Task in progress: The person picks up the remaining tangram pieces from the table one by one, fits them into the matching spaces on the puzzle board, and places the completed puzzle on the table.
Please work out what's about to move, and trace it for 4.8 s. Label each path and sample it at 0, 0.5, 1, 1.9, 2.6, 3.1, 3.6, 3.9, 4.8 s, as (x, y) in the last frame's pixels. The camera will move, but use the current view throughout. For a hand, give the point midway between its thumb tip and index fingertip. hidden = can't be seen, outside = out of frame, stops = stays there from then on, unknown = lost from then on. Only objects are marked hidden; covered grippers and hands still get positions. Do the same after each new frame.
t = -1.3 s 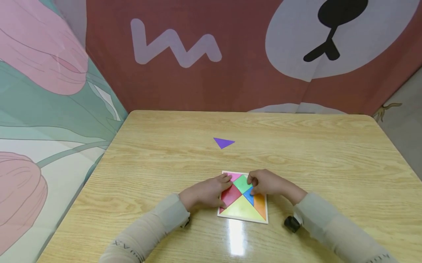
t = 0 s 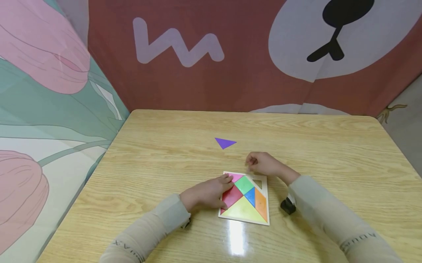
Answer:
right hand: (249, 167) (245, 161) (242, 158) (236, 151) (228, 146) (225, 145) (228, 146) (230, 149) (233, 146)

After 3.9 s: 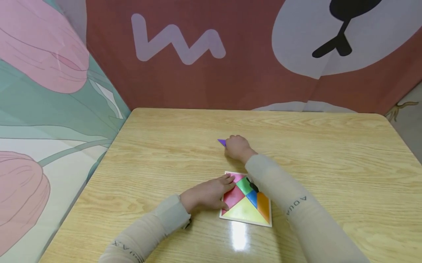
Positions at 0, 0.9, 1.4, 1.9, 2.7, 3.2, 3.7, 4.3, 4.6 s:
purple triangular tangram piece: (225, 142) (227, 144) (232, 146) (235, 151) (241, 158) (246, 161) (252, 166) (262, 168) (264, 169)
right hand: (231, 148) (235, 145) (237, 145) (239, 149) (242, 157) (248, 159) (255, 161) (265, 163) (266, 163)

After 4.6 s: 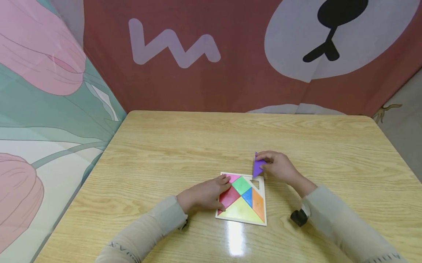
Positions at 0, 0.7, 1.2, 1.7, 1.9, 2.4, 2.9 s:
purple triangular tangram piece: (258, 168) (261, 178) (260, 181) (258, 181) (257, 182) (256, 182) hidden
right hand: (260, 163) (262, 173) (258, 175) (256, 177) (254, 179) (252, 180) unknown

